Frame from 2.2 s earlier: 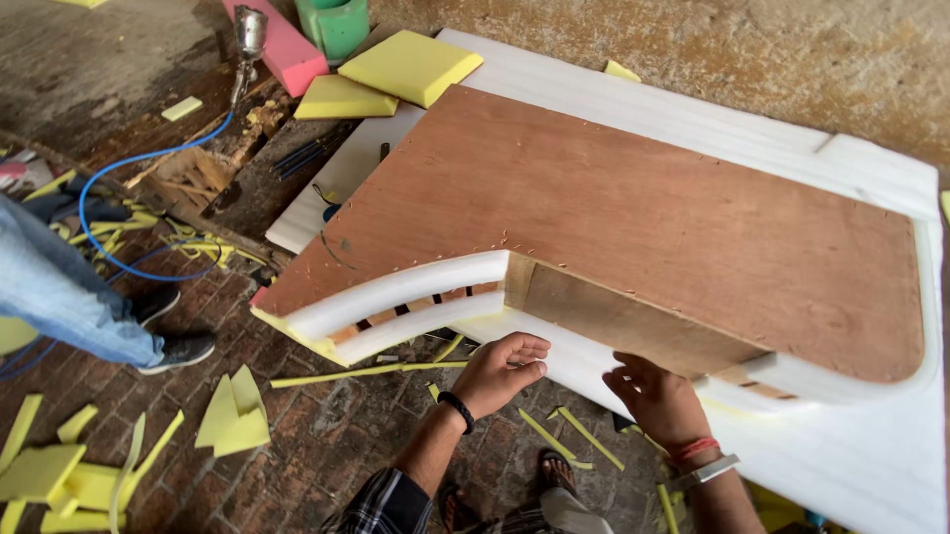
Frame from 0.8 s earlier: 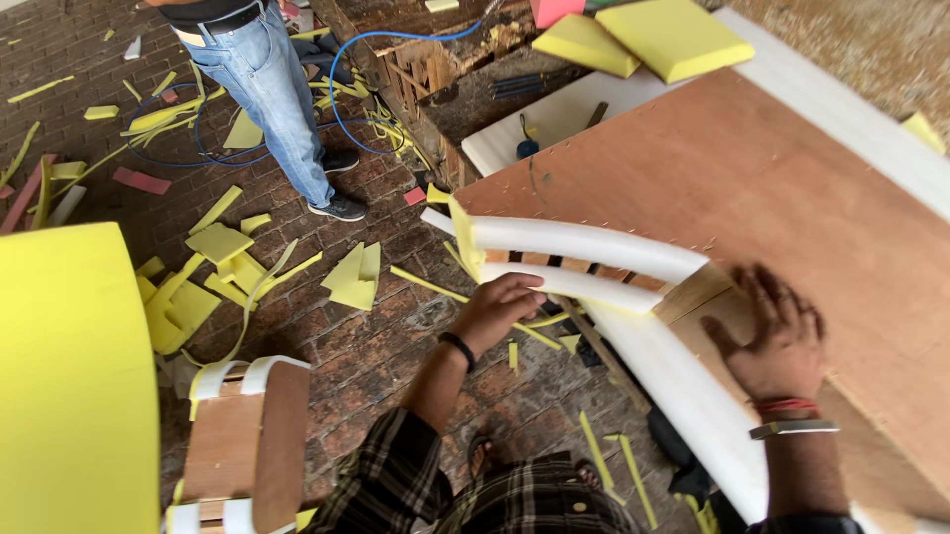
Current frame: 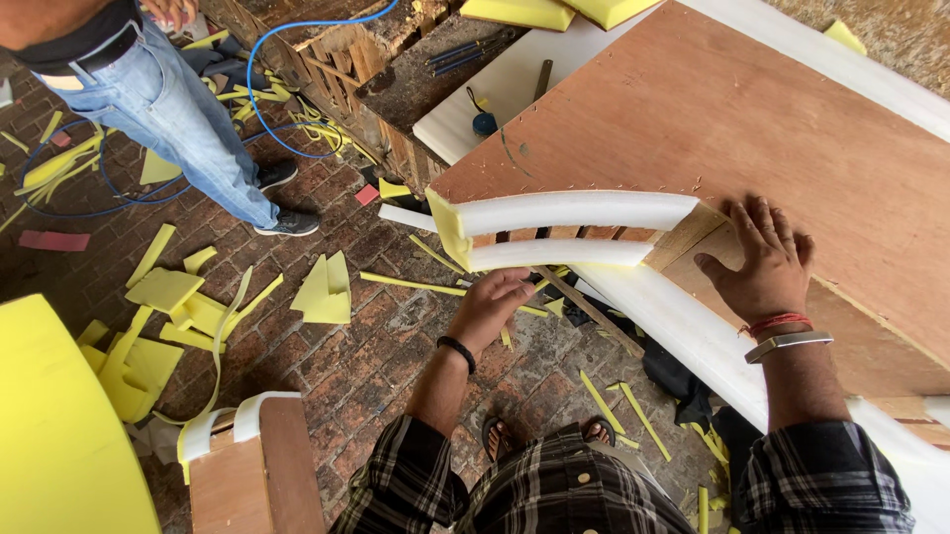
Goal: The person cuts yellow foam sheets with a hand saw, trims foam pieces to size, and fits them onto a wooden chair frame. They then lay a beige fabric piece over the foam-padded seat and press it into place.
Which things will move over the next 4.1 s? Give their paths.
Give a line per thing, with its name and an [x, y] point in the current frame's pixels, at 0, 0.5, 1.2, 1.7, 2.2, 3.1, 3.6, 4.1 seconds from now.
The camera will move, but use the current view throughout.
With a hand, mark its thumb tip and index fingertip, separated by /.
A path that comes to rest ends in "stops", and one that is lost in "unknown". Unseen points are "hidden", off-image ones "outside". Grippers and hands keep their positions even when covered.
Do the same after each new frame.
large curved plywood frame with white foam edging: [720, 208] [720, 208] [679, 165] [472, 229] [325, 441] [380, 434] [338, 444] [331, 435]
left hand: [527, 289]/[528, 279] [535, 252]/[527, 238] [396, 191]/[401, 193] outside/[283, 512] outside outside outside outside
right hand: [697, 261]/[730, 205] [719, 233]/[735, 196] [796, 158]/[832, 160] [536, 122]/[564, 133] [215, 390]/[240, 352] [303, 486]/[301, 478] [313, 496]/[314, 493] [310, 413]/[308, 407]

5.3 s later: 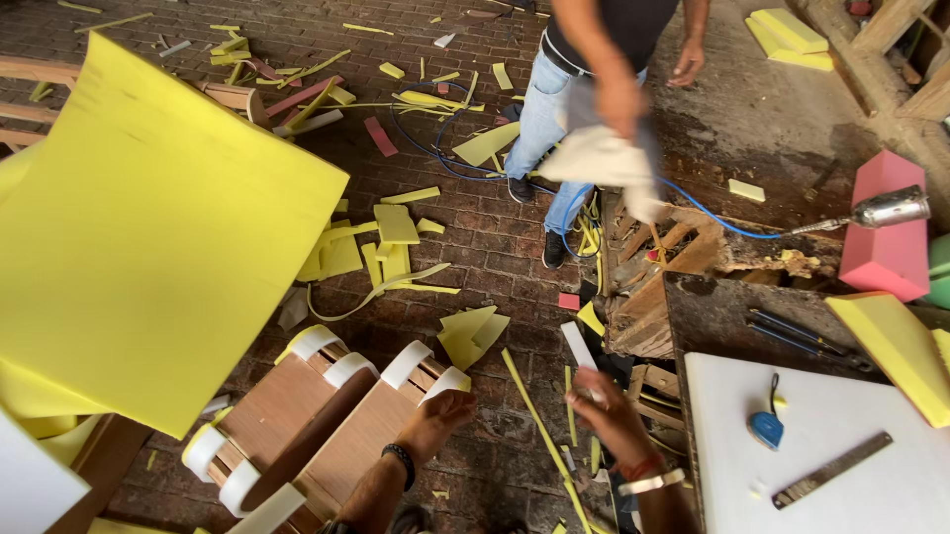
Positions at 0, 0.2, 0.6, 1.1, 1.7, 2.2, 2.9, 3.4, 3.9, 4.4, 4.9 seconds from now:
left hand: [469, 407]/[471, 396] [458, 389]/[464, 385] [535, 417]/[541, 422] outside outside outside outside outside outside outside outside/[780, 486]
right hand: [575, 392]/[586, 369] [621, 345]/[630, 332] outside outside outside outside outside outside outside outside outside

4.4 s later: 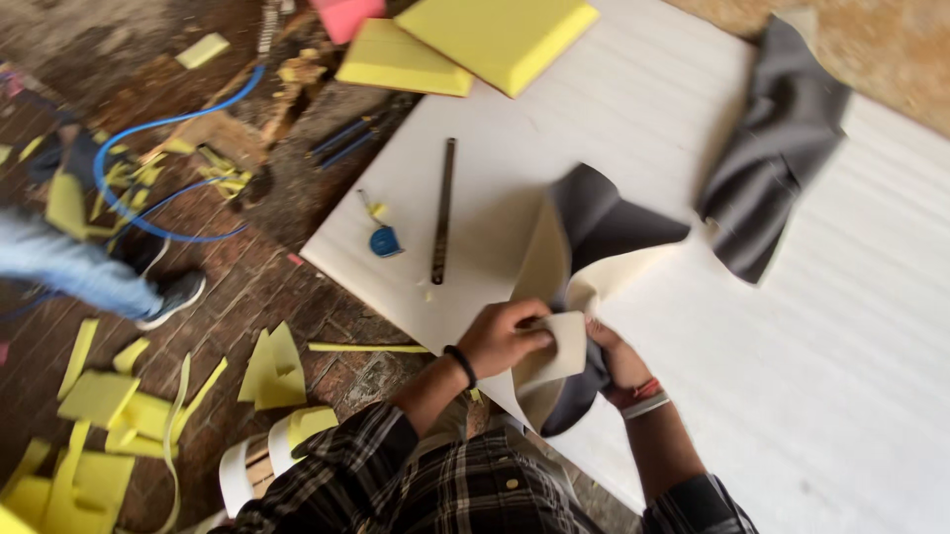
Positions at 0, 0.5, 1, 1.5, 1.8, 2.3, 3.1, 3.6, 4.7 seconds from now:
beige fabric piece with grey backing: [582, 282] [591, 146] [559, 174] stops
left hand: [544, 334]/[544, 321] [380, 288]/[361, 248] [102, 366]/[58, 325] [259, 426]/[276, 397] [243, 463]/[253, 441] outside outside outside outside
right hand: [598, 313]/[580, 307] [599, 204]/[597, 194] [514, 346]/[512, 333] [533, 421]/[528, 410] [454, 396]/[451, 388] [335, 466]/[334, 463] outside [81, 486]/[87, 487] [18, 473]/[25, 474]

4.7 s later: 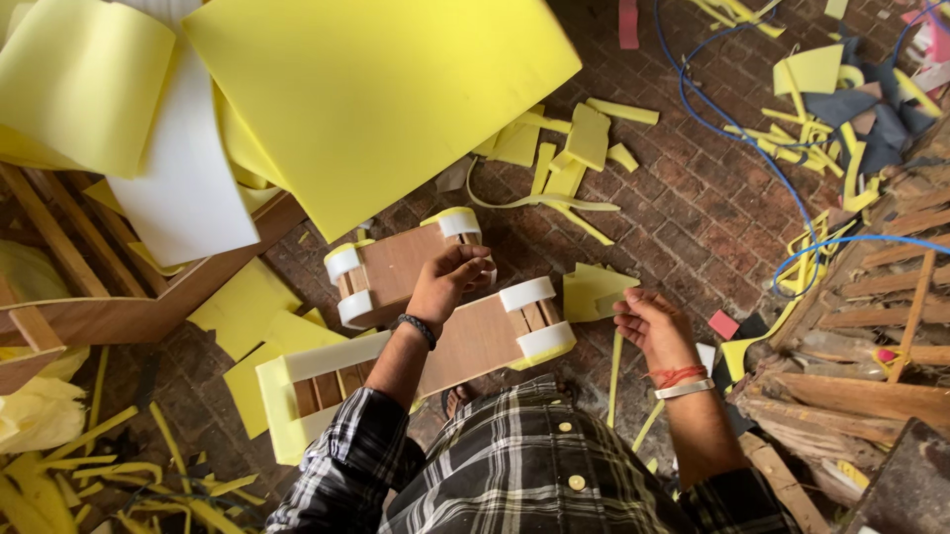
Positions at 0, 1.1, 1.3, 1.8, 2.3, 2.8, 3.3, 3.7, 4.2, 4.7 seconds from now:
small plywood frame with yellow foam pads: [401, 268] [401, 268] [401, 268] [414, 267] [417, 271] [408, 261] [516, 308] outside outside outside
left hand: [476, 260]/[484, 254] [395, 318]/[394, 317] [388, 316]/[383, 316] [380, 307]/[363, 304] [369, 293]/[349, 293] [339, 289]/[337, 296] [387, 287]/[388, 284] outside/[681, 532] outside outside
right hand: [632, 298]/[627, 296] [493, 272]/[492, 275] [476, 275]/[477, 278] [462, 267]/[480, 250] [458, 256]/[476, 252] [474, 236]/[487, 232] [652, 371]/[672, 370] outside outside outside

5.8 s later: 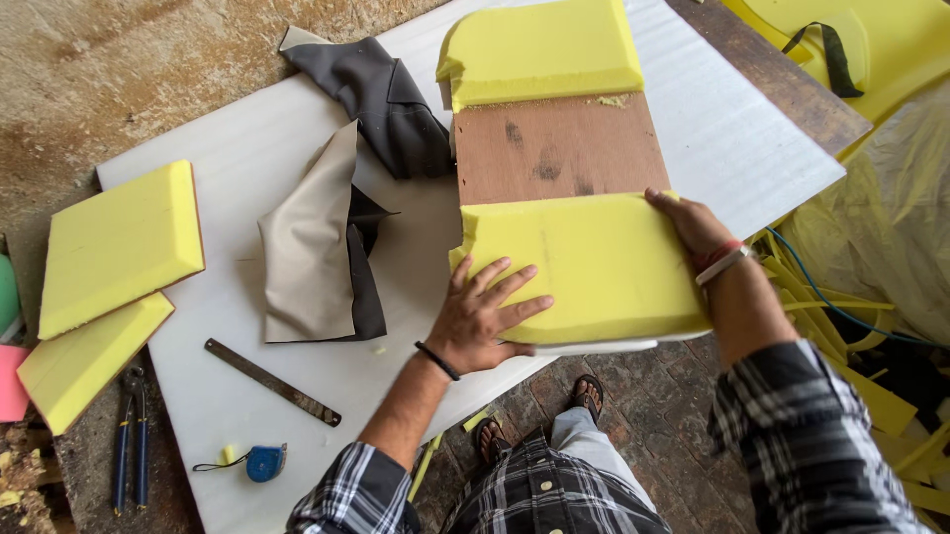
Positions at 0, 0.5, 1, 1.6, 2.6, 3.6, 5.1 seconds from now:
small plywood frame with yellow foam pads: [561, 171] [516, 225] [496, 252] [492, 217] stops
left hand: [536, 359]/[551, 299] [331, 258]/[339, 229] [451, 316]/[433, 266] [816, 290]/[821, 265] [783, 187]/[763, 152] [788, 171]/[763, 167] [283, 303]/[275, 286]
right hand: [651, 195]/[640, 213] [496, 340]/[499, 330] [693, 316]/[673, 308] [879, 303]/[865, 302] [719, 234]/[717, 229] [810, 274]/[812, 269] [556, 183]/[527, 130]

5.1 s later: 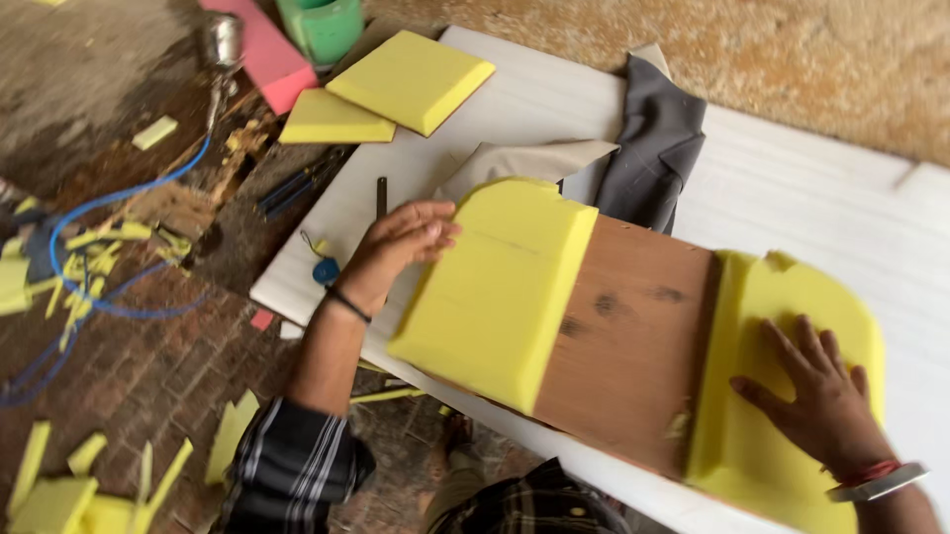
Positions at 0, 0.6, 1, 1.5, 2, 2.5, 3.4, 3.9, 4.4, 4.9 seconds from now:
beige fabric piece with grey backing: [520, 165] [512, 195] [538, 119] [625, 162] [597, 158] [528, 43] [472, 96] [551, 167] [541, 285] [550, 280]
left hand: [433, 234]/[443, 218] [463, 165]/[474, 153] [555, 2]/outside [653, 155]/[680, 55] [627, 284]/[582, 147] outside outside [524, 261]/[526, 245] [459, 353]/[462, 320] [410, 317]/[417, 310]
right hand: [722, 388]/[754, 320] [665, 396]/[715, 337] [660, 359]/[707, 313] [623, 312]/[687, 148] [659, 119]/[621, 115] outside outside [690, 64]/[670, 44] [604, 327]/[613, 277] [640, 359]/[624, 343]

